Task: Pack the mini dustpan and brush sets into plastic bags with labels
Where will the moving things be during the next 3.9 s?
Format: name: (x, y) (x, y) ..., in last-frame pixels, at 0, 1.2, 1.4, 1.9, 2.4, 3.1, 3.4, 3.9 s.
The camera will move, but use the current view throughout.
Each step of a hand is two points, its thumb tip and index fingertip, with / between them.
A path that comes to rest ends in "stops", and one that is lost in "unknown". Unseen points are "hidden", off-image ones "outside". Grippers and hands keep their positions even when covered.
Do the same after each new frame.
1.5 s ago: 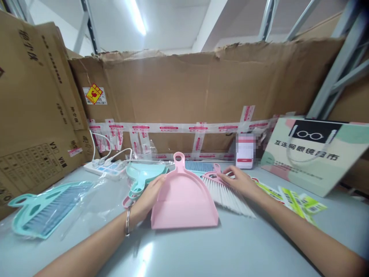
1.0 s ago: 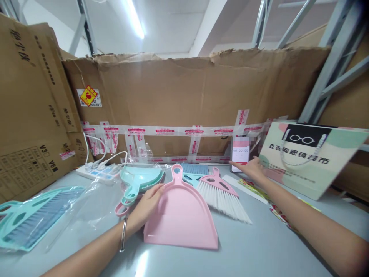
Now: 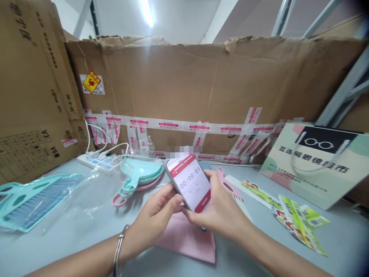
smartphone: (191, 185) (187, 201) (187, 201) (188, 200) (188, 198) (189, 198) (189, 198) (187, 194)
left hand: (185, 195)/(191, 179) (173, 189)/(181, 179) (173, 188)/(180, 178) (173, 190)/(180, 175) (179, 206)/(184, 176) (180, 209)/(182, 175) (179, 205)/(185, 177) (180, 197)/(184, 181)
right hand: (185, 210)/(197, 176) (200, 218)/(192, 190) (199, 218)/(192, 189) (200, 218)/(194, 189) (202, 213)/(192, 189) (203, 204)/(194, 188) (204, 203)/(195, 188) (197, 203)/(195, 181)

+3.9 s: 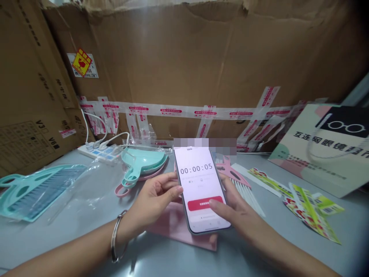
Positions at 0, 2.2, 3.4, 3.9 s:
pink dustpan: (175, 221) (179, 206) (182, 194) (162, 196)
pink brush with white bristles: (236, 181) (236, 181) hidden (196, 193)
smartphone: (200, 187) (269, 141) stops
left hand: (187, 188)/(191, 171) (168, 181)/(169, 174) (169, 168)/(173, 163) (171, 168)/(178, 163)
right hand: (208, 194)/(203, 171) (257, 156)/(257, 154) unknown

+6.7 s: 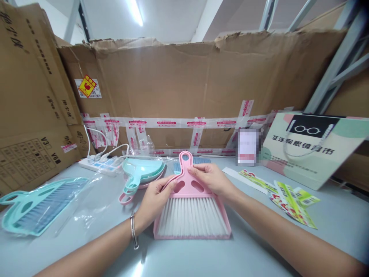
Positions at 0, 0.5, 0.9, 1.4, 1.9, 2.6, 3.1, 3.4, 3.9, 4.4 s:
pink dustpan: (190, 202) (191, 202) (183, 194) (188, 203) (175, 216) (186, 228) (185, 218) (184, 215) (185, 212) (179, 201)
pink brush with white bristles: (190, 198) (190, 199) (181, 192) (188, 202) (173, 210) (184, 221) (184, 212) (183, 209) (185, 207) (179, 195)
green printed label: (257, 181) (257, 181) (257, 181) (257, 181) (257, 181) (257, 181) (257, 181) (261, 178) (239, 166) (185, 215)
left hand: (178, 181)/(182, 176) (179, 181)/(183, 176) (174, 177)/(176, 174) (185, 201)/(185, 177) (167, 204)/(171, 188) (176, 212)/(177, 201) (175, 203)/(176, 193) (174, 202)/(176, 191) (174, 195)/(177, 186) (170, 186)/(172, 176)
right hand: (186, 167)/(185, 176) (186, 170)/(185, 174) (189, 187)/(192, 183) (187, 196)/(193, 188) (250, 172)/(245, 172) (221, 165)/(219, 167) (253, 183)/(263, 180) (255, 172)/(259, 171) (243, 162)/(244, 155) (187, 202)/(184, 205)

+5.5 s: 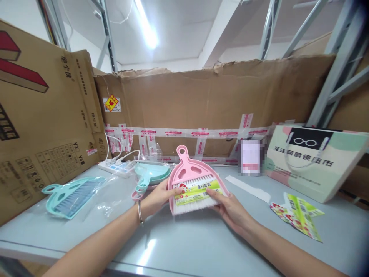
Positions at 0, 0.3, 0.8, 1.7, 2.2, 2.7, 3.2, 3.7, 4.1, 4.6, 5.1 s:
pink dustpan: (194, 183) (190, 181) (202, 169) (203, 175) (214, 187) (197, 207) (190, 193) (189, 185) (184, 181) (187, 184) (191, 183)
pink brush with white bristles: (193, 179) (189, 178) (200, 166) (202, 172) (212, 184) (195, 201) (189, 188) (188, 181) (183, 177) (186, 179) (191, 179)
green printed label: (197, 191) (191, 178) (192, 162) (213, 180) (224, 200) (196, 207) (192, 196) (190, 188) (184, 179) (186, 179) (191, 180)
clear plastic bag: (113, 198) (113, 198) (116, 190) (126, 159) (169, 169) (178, 165) (184, 171) (187, 173) (186, 173) (187, 178) (191, 179)
left hand: (185, 190)/(185, 176) (182, 184)/(184, 176) (131, 174)/(137, 173) (134, 169)/(131, 175) (167, 186)/(172, 179) (172, 184)/(180, 180) (179, 197)/(191, 194) (178, 182)/(181, 176) (175, 185)/(177, 178) (177, 185)/(181, 178) (176, 184)/(177, 181)
right hand: (207, 189)/(204, 186) (203, 185)/(200, 184) (210, 176)/(209, 173) (217, 181)/(213, 177) (229, 190)/(224, 181) (211, 202)/(206, 196) (203, 197)/(200, 190) (203, 191)/(200, 185) (207, 178)/(211, 187) (204, 190)/(203, 186) (206, 197)/(199, 183)

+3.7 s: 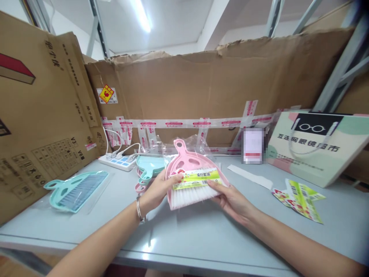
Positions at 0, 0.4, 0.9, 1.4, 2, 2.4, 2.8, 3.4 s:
pink dustpan: (192, 175) (186, 171) (189, 174) (194, 172) (197, 165) (196, 163) (194, 159) (196, 157)
pink brush with white bristles: (191, 172) (185, 167) (188, 169) (194, 169) (196, 161) (195, 160) (193, 156) (196, 154)
green printed label: (196, 178) (189, 171) (191, 171) (195, 172) (198, 163) (196, 162) (194, 160) (197, 163)
clear plastic bag: (189, 164) (188, 164) (189, 169) (193, 169) (197, 165) (196, 164) (194, 160) (196, 159)
left hand: (181, 173)/(183, 167) (178, 176)/(179, 169) (180, 176)/(183, 169) (179, 175)/(180, 172) (179, 172)/(180, 173) (183, 182)/(183, 171) (177, 171)/(179, 175) (175, 170)/(169, 172)
right hand: (206, 180)/(203, 175) (210, 167)/(214, 176) (208, 180)/(206, 176) (210, 187)/(202, 173) (210, 175)/(211, 178) (210, 175)/(208, 178) (211, 179)/(211, 163) (217, 171)/(221, 158)

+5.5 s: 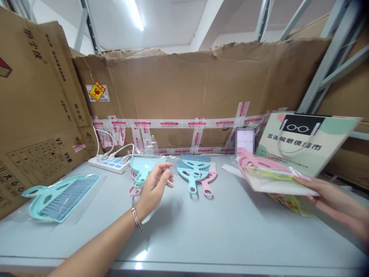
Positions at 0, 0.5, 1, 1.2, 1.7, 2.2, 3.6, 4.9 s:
teal dustpan: (144, 165) (144, 165) (144, 165) (144, 165) (150, 165) (186, 196) (181, 176) (185, 184)
teal brush with blue bristles: (193, 167) (193, 167) (193, 167) (193, 167) (193, 167) (193, 167) (199, 156) (184, 180)
left hand: (169, 171)/(173, 166) (168, 172)/(176, 169) (180, 187)/(184, 187) (161, 175)/(163, 168) (143, 172)/(144, 173) (159, 173)/(160, 181) (166, 169)/(167, 163) (174, 171)/(175, 169)

